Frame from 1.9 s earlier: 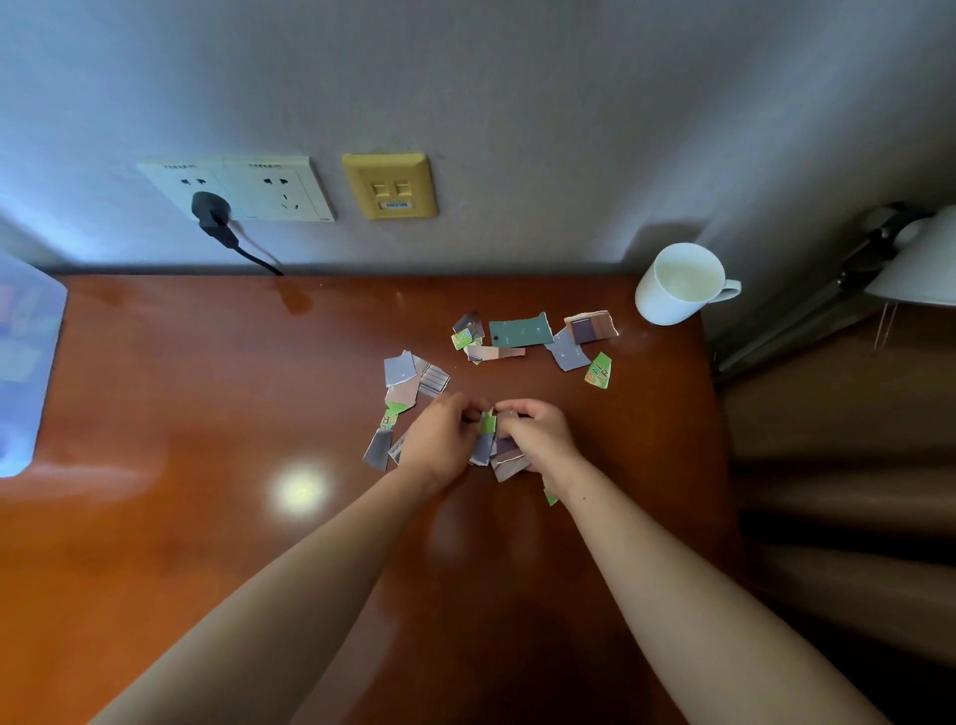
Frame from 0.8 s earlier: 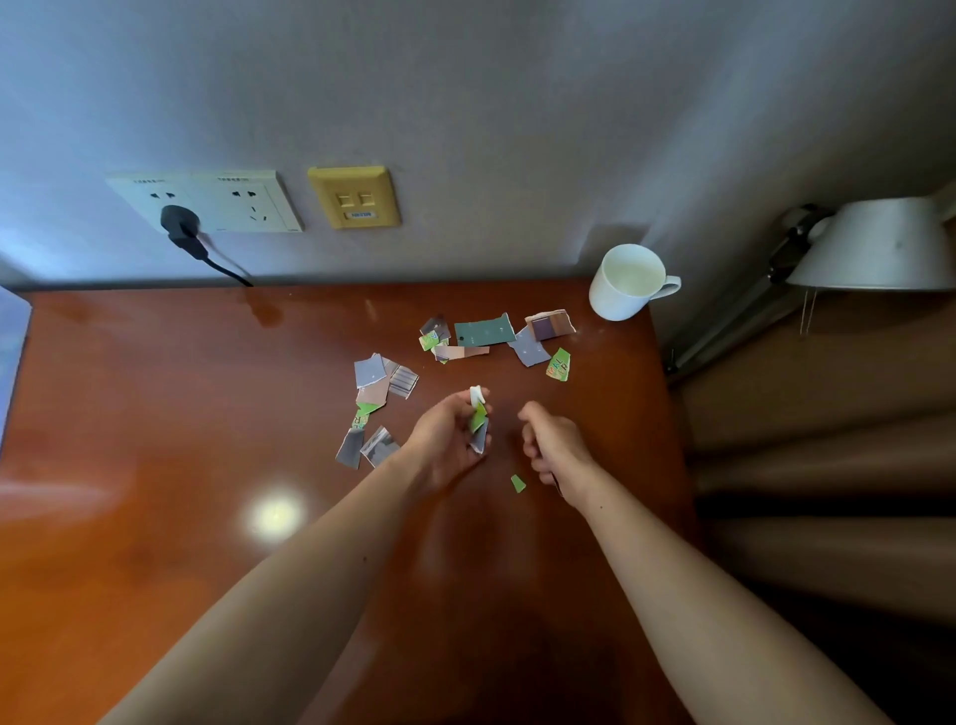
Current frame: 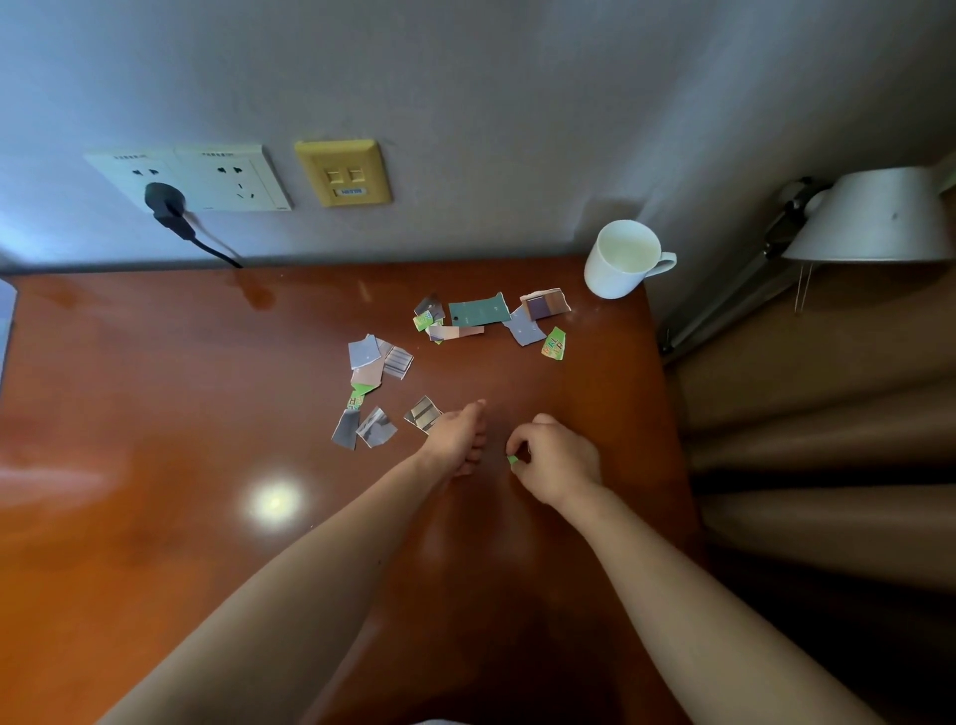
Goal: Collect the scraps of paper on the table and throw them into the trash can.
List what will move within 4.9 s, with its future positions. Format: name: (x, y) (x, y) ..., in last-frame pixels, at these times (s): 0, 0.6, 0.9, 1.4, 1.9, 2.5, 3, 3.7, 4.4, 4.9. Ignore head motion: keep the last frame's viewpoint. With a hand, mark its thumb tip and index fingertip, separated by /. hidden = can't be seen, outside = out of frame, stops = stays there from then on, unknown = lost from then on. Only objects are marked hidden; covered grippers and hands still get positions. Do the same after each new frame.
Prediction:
bunch of grey-brown paper scraps: hidden hidden hidden hidden hidden hidden (414, 430) hidden hidden (436, 466)
small green paper scrap: (512, 459) (514, 462) (515, 460) hidden hidden hidden (371, 423) (371, 423) (371, 423) (378, 427)
grey and white paper scrap: (375, 429) (375, 429) (375, 429) (375, 429) (375, 429) (374, 425) (388, 398) hidden hidden hidden
dark grey paper scrap: (347, 428) (347, 428) (347, 428) (347, 428) (347, 428) (349, 424) (332, 401) (350, 414) (359, 418) (365, 420)
left hand: (484, 402)/(470, 425) (488, 440)/(499, 444) (486, 440)/(497, 445) (459, 438)/(470, 441) (377, 429)/(375, 450) (349, 429)/(336, 418) (327, 417)/(331, 408) (352, 399)/(362, 399) (364, 389)/(355, 417) (376, 417)/(368, 414)
right hand: (513, 455)/(506, 449) (512, 454)/(507, 448) (514, 454)/(509, 447) (468, 448)/(476, 443) (390, 453)/(404, 444) (375, 431)/(376, 398) (392, 395)/(372, 386) (415, 413)/(435, 397) (423, 419)/(432, 408) (399, 413)/(396, 398)

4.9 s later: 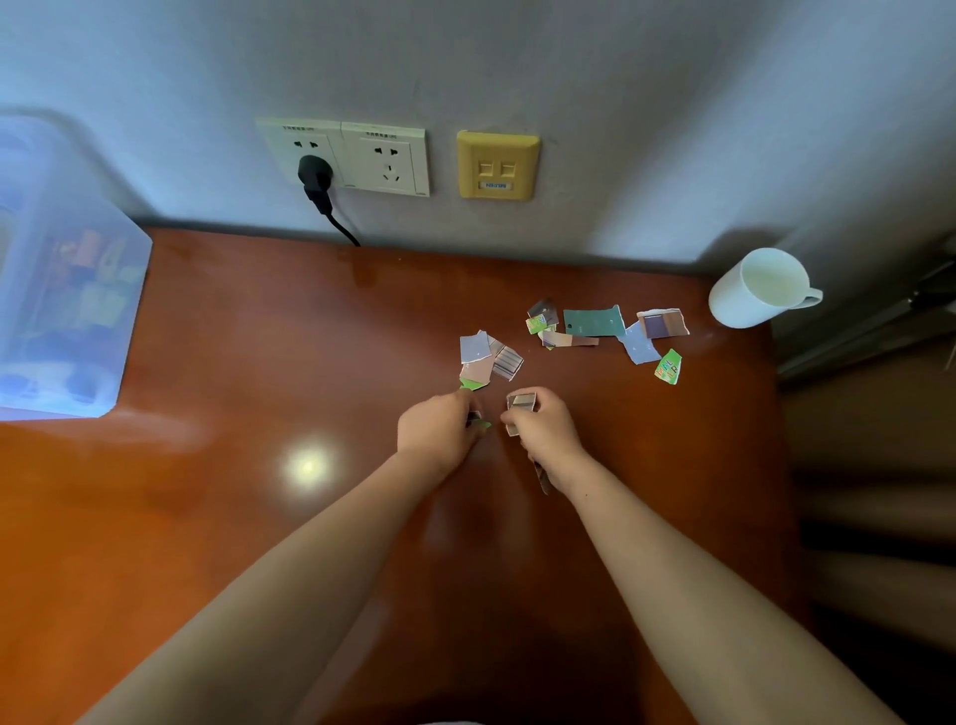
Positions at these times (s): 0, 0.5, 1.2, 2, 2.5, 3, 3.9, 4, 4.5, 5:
bunch of grey-brown paper scraps: (541, 475) (524, 415) hidden hidden (544, 449) (525, 512) (190, 593) (111, 617) outside outside
dark grey paper scrap: (472, 417) (446, 409) hidden hidden hidden hidden hidden hidden hidden hidden
lavender paper scrap: (475, 347) (475, 347) (473, 349) (470, 381) (459, 377) (434, 398) (8, 569) outside outside outside
pink, green and barcode paper scraps: (487, 368) (487, 368) (479, 373) (495, 381) (506, 392) (489, 426) (50, 562) outside outside outside
left hand: (482, 416)/(474, 412) (451, 389)/(450, 389) (468, 384)/(453, 347) (472, 386)/(457, 382) (462, 377)/(450, 397) (433, 404)/(425, 424) outside/(9, 586) outside outside outside
right hand: (508, 416)/(506, 400) (518, 401)/(515, 383) (468, 370)/(493, 344) (507, 375)/(495, 367) (522, 395)/(511, 382) (502, 432)/(497, 416) (86, 546)/(70, 538) outside outside outside

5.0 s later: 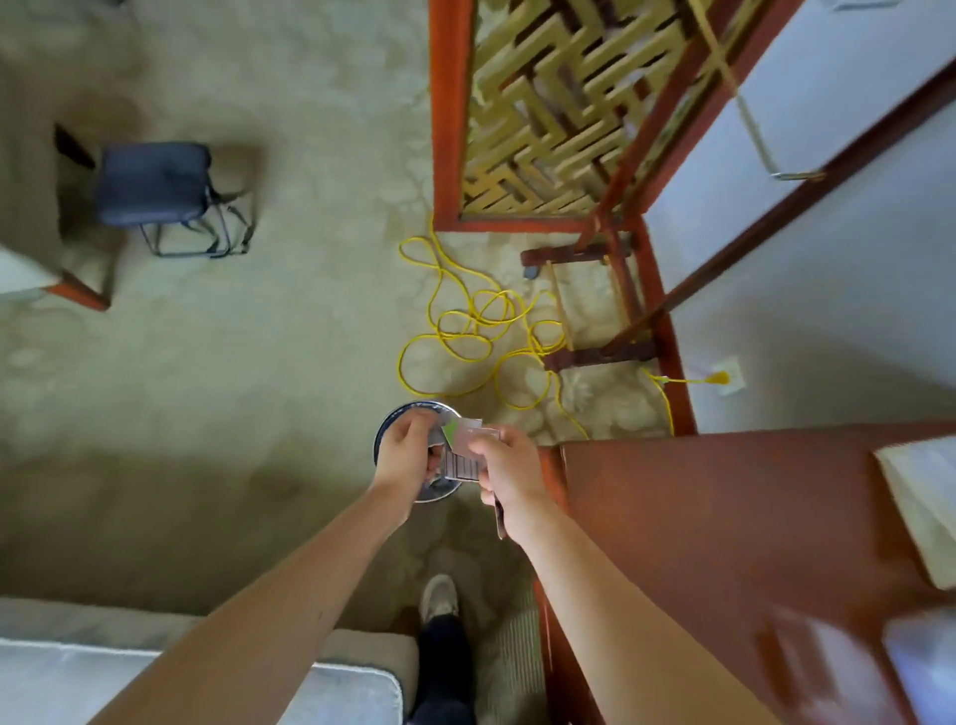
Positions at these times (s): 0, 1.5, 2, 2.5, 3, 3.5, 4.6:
pink, green and barcode paper scraps: (463, 445) (424, 448) hidden hidden hidden hidden hidden
left hand: (429, 420)/(447, 429) (410, 450)/(415, 451) (497, 504)/(502, 510) outside unknown
right hand: (474, 449)/(476, 444) (440, 457)/(444, 455) (509, 524)/(515, 509) outside unknown

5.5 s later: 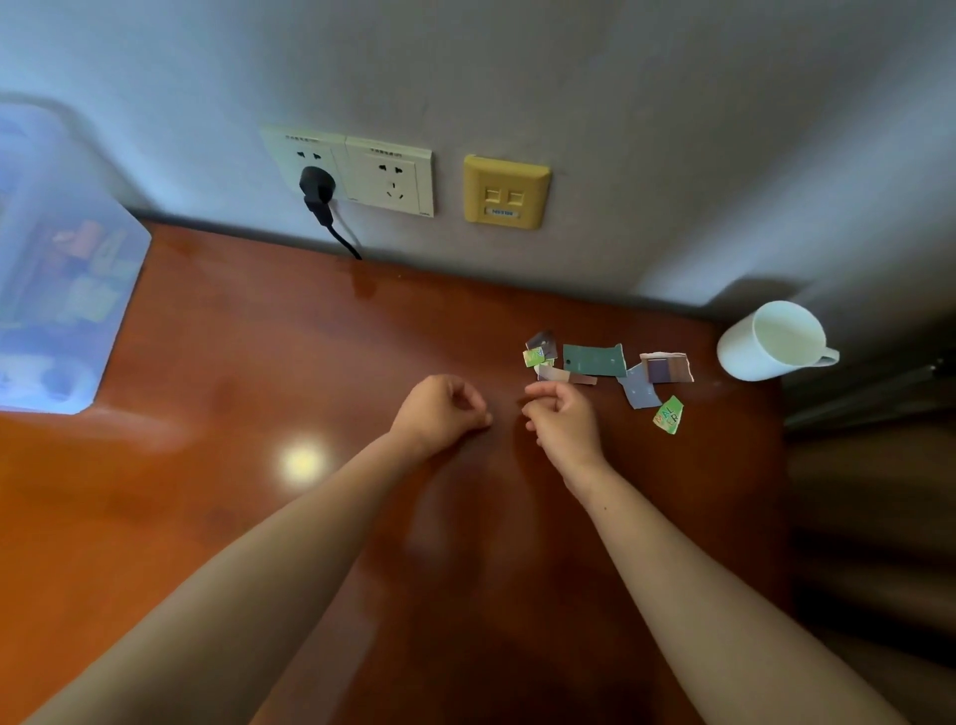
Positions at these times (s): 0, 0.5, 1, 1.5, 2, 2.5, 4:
small patterned green paper scrap: (487, 420) (501, 420) (516, 421) (530, 421) (530, 421) (526, 421) hidden
bunch of dark and peach paper scraps: (544, 357) (544, 362) (548, 368) (548, 368) (533, 383) (516, 411) hidden
long teal paper scrap: (593, 359) (577, 362) (575, 364) (568, 393) (601, 427) hidden (608, 456)
tiny lime paper square: (533, 356) (535, 358) (547, 368) (560, 379) (574, 391) (570, 392) (593, 378)
tiny green paper rectangle: hidden hidden hidden hidden (552, 373) (552, 373) (573, 379)
left hand: (487, 419)/(477, 414) (535, 348)/(534, 347) (554, 373)/(538, 347) (546, 361)/(550, 364) (542, 333)/(542, 369) (527, 419)/(529, 398) (572, 375)/(559, 377)
right hand: (530, 410)/(523, 393) (561, 376)/(574, 331) (567, 377)/(570, 349) (567, 378)/(567, 364) (604, 393)/(593, 389) (573, 396)/(574, 379) (588, 389)/(601, 385)

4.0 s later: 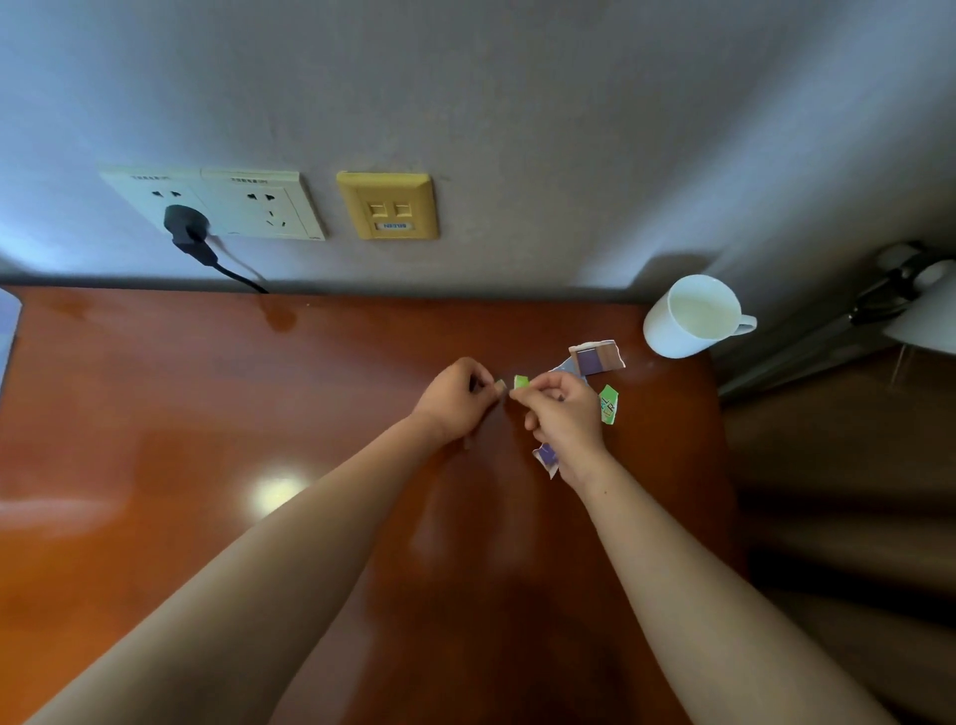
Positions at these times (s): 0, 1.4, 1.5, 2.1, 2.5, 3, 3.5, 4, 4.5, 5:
bunch of dark and peach paper scraps: hidden hidden hidden hidden hidden hidden hidden (509, 524) (279, 657) outside
long teal paper scrap: (547, 459) hidden hidden hidden hidden hidden (637, 479) (577, 559) (365, 686) outside
blue-grey paper scrap: (569, 368) (580, 384) (579, 385) (567, 368) (567, 373) (583, 388) (550, 425) (501, 482) hidden hidden
purple and brown paper scrap: (597, 357) (597, 357) (597, 357) (597, 357) (598, 365) (612, 387) (627, 409) (574, 476) (355, 575) outside
green and yellow printed paper scrap: (608, 404) (601, 403) (600, 405) (588, 419) (588, 419) (595, 417) (598, 414) (530, 458) (263, 609) outside
left hand: (500, 382)/(488, 386) (575, 396)/(555, 370) (575, 396)/(556, 378) (563, 387)/(554, 386) (553, 390)/(551, 389) (590, 393)/(579, 391) (594, 419)/(583, 413) (525, 481)/(514, 480) (281, 614)/(298, 589) outside
right hand: (517, 394)/(528, 388) (592, 410)/(611, 390) (591, 410)/(612, 394) (593, 400)/(609, 372) (604, 361)/(593, 364) (652, 373)/(645, 412) (627, 380)/(616, 397) (570, 446)/(565, 456) (334, 540)/(332, 560) outside

